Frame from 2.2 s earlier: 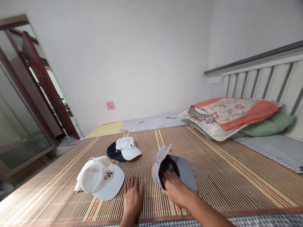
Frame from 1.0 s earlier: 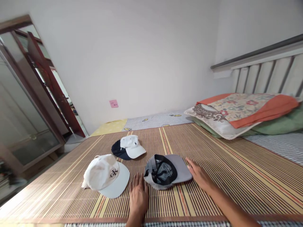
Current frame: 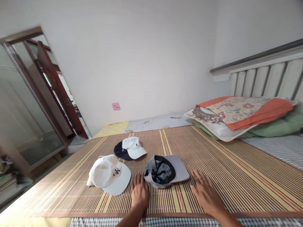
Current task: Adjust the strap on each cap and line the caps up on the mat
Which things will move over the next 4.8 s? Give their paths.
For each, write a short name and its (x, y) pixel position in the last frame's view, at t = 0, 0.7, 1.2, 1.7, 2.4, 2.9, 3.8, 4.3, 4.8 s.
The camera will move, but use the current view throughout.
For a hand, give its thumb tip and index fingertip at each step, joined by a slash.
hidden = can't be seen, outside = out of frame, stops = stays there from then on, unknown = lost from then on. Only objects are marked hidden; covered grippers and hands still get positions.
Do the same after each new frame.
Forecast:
gray baseball cap: (166, 171) (166, 171) (163, 161) (166, 158) (167, 159) (163, 152) stops
left hand: (143, 185)/(142, 174) (143, 187)/(143, 175) (150, 162)/(149, 161) (154, 164)/(158, 167) (165, 171)/(168, 169) (161, 161)/(161, 166) stops
right hand: (191, 184)/(190, 173) (192, 173)/(188, 165) (189, 161)/(188, 158) (171, 154)/(169, 157) (179, 176)/(176, 175) (170, 163)/(168, 163) (163, 160)/(167, 167) (164, 164)/(167, 170) (163, 164)/(166, 170)

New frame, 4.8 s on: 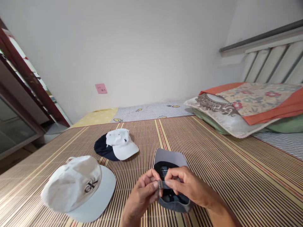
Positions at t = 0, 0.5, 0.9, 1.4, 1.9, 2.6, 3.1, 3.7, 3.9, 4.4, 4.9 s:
left hand: (159, 181)/(158, 183) (161, 181)/(160, 182) (159, 178)/(157, 179) (154, 171)/(155, 178) (155, 171)/(152, 176) (159, 171)/(157, 176) (158, 169)/(156, 175) (165, 177)/(162, 181) (167, 178)/(164, 179) (168, 178)/(169, 173) (169, 182)/(169, 180)
right hand: (165, 182)/(169, 192) (163, 178)/(163, 182) (162, 175)/(163, 179) (161, 172)/(162, 177) (174, 185)/(166, 179) (165, 180)/(162, 177) (167, 179)/(162, 176) (165, 175)/(162, 176) (163, 176)/(161, 178) (165, 170)/(165, 177) (166, 171)/(165, 175)

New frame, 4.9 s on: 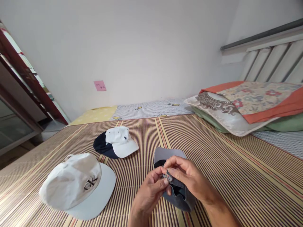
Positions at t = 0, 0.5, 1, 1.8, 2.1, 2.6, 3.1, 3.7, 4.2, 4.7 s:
left hand: (170, 179)/(170, 177) (167, 172)/(164, 172) (168, 172)/(163, 167) (165, 169)/(162, 166) (167, 170)/(163, 167) (169, 172)/(164, 168) (171, 175)/(168, 171) (166, 173)/(164, 175) (166, 174)/(162, 181) (168, 174)/(164, 181)
right hand: (168, 168)/(166, 172) (168, 168)/(164, 170) (170, 166)/(167, 169) (170, 168)/(163, 168) (174, 169)/(168, 165) (171, 169)/(167, 172) (173, 173)/(166, 173) (174, 176)/(168, 176) (172, 178)/(167, 178) (173, 178)/(169, 179)

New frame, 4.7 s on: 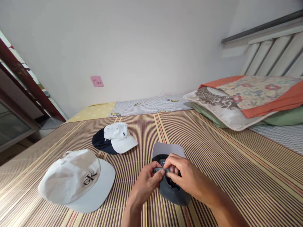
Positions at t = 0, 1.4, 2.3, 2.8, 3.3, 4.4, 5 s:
gray baseball cap: (170, 173) (172, 172) (173, 172) (171, 175) (173, 175) (172, 177) (174, 184)
left hand: (166, 168)/(162, 175) (164, 171)/(162, 177) (158, 167)/(157, 172) (145, 164)/(147, 162) (151, 173)/(160, 171) (142, 156)/(142, 153) (151, 159)/(157, 158)
right hand: (171, 172)/(167, 173) (165, 171)/(164, 172) (175, 159)/(172, 161) (191, 158)/(187, 158) (196, 169)/(179, 160) (191, 161)/(185, 161) (189, 157)/(176, 160)

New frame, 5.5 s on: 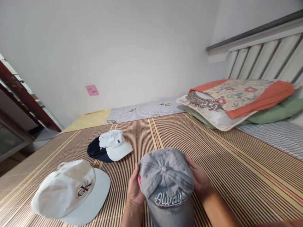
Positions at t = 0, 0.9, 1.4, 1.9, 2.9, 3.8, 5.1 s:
gray baseball cap: (167, 187) (167, 183) (167, 182) (168, 183) (166, 179) (165, 177) (162, 174)
left hand: (140, 163)/(147, 163) (143, 161)/(145, 159) (143, 163)/(143, 160) (148, 167)/(148, 163) (134, 166)/(136, 162) (131, 167)/(132, 164) (131, 167)/(131, 164)
right hand: (182, 153)/(170, 150) (176, 159)/(177, 156) (179, 160)/(179, 155) (181, 164)/(178, 156) (186, 158)/(184, 155) (167, 210)/(158, 200) (160, 200)/(155, 199)

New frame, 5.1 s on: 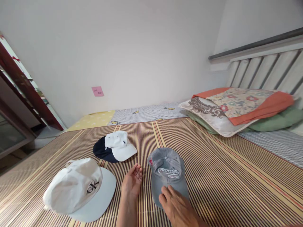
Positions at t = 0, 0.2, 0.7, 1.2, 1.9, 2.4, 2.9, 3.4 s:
gray baseball cap: (168, 176) (169, 172) (170, 154) (172, 139) (175, 131) (176, 128) stops
left hand: (136, 167)/(137, 164) (136, 167)/(136, 164) (143, 163)/(142, 164) (161, 170)/(160, 174) (164, 171)/(163, 176) stops
right hand: (165, 201)/(160, 200) (166, 197)/(159, 192) (172, 172)/(166, 171) (174, 152)/(170, 152) (176, 142)/(173, 140) (177, 140)/(178, 138) (174, 139)/(176, 137) (172, 143)/(172, 138)

